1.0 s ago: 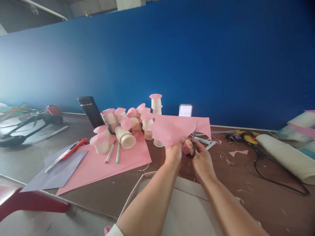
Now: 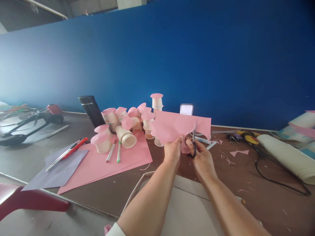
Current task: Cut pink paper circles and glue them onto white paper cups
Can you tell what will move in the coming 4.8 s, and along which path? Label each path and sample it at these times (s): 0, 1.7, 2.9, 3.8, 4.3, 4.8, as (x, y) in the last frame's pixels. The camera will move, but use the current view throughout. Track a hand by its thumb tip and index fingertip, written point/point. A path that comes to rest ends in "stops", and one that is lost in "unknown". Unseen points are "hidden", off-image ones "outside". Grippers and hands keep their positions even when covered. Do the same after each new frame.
left hand: (183, 135)/(183, 139) (185, 137)/(186, 144) (188, 138)/(189, 147) unknown
right hand: (187, 141)/(185, 138) (189, 140)/(185, 139) (191, 140)/(188, 144) (191, 140)/(187, 139) stops

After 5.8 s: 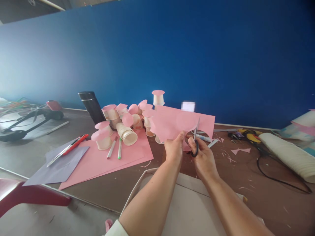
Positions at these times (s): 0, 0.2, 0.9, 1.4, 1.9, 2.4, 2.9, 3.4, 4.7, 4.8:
left hand: (186, 131)/(184, 135) (186, 130)/(184, 135) (185, 130)/(182, 132) (185, 130)/(183, 133) (183, 129)/(182, 133) (182, 128)/(180, 131) (182, 128)/(180, 130) (181, 128)/(179, 130) (181, 128)/(183, 133) (180, 128)/(180, 133)
right hand: (189, 139)/(186, 135) (189, 139)/(186, 135) (190, 139)/(186, 135) (190, 138)/(186, 135) (189, 138)/(185, 135) (189, 138)/(185, 136) (189, 138)/(185, 136) (188, 138)/(185, 136) (184, 140)/(183, 138) (182, 141)/(182, 138)

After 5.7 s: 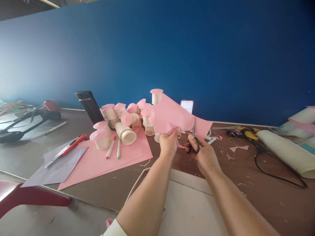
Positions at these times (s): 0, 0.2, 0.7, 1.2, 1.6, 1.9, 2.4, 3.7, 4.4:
left hand: (180, 127)/(180, 133) (180, 126)/(180, 132) (179, 127)/(179, 133) (179, 126)/(178, 131) (179, 126)/(178, 130) (179, 125)/(176, 129) (178, 125)/(175, 127) (173, 124)/(171, 126) unknown

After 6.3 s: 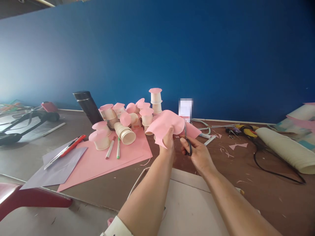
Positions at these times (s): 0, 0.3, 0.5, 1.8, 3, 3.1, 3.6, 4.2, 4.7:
right hand: (181, 139)/(178, 137) (181, 139)/(178, 137) (181, 139)/(178, 137) (178, 141)/(176, 139) (180, 140)/(177, 138) (180, 140)/(178, 139) (178, 141)/(176, 139) (179, 140)/(178, 145) (180, 139)/(180, 145)

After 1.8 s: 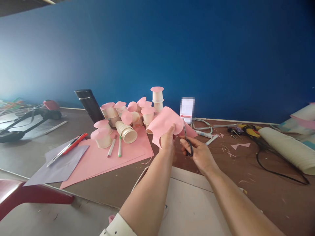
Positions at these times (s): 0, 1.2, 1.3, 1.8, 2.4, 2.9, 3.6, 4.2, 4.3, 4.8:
right hand: (180, 140)/(178, 138) (182, 139)/(179, 137) (182, 139)/(179, 138) (180, 140)/(178, 138) (181, 139)/(180, 144) (182, 138)/(182, 145) (182, 138)/(180, 141) (181, 139)/(180, 144) (181, 139)/(180, 143) (181, 139)/(178, 139)

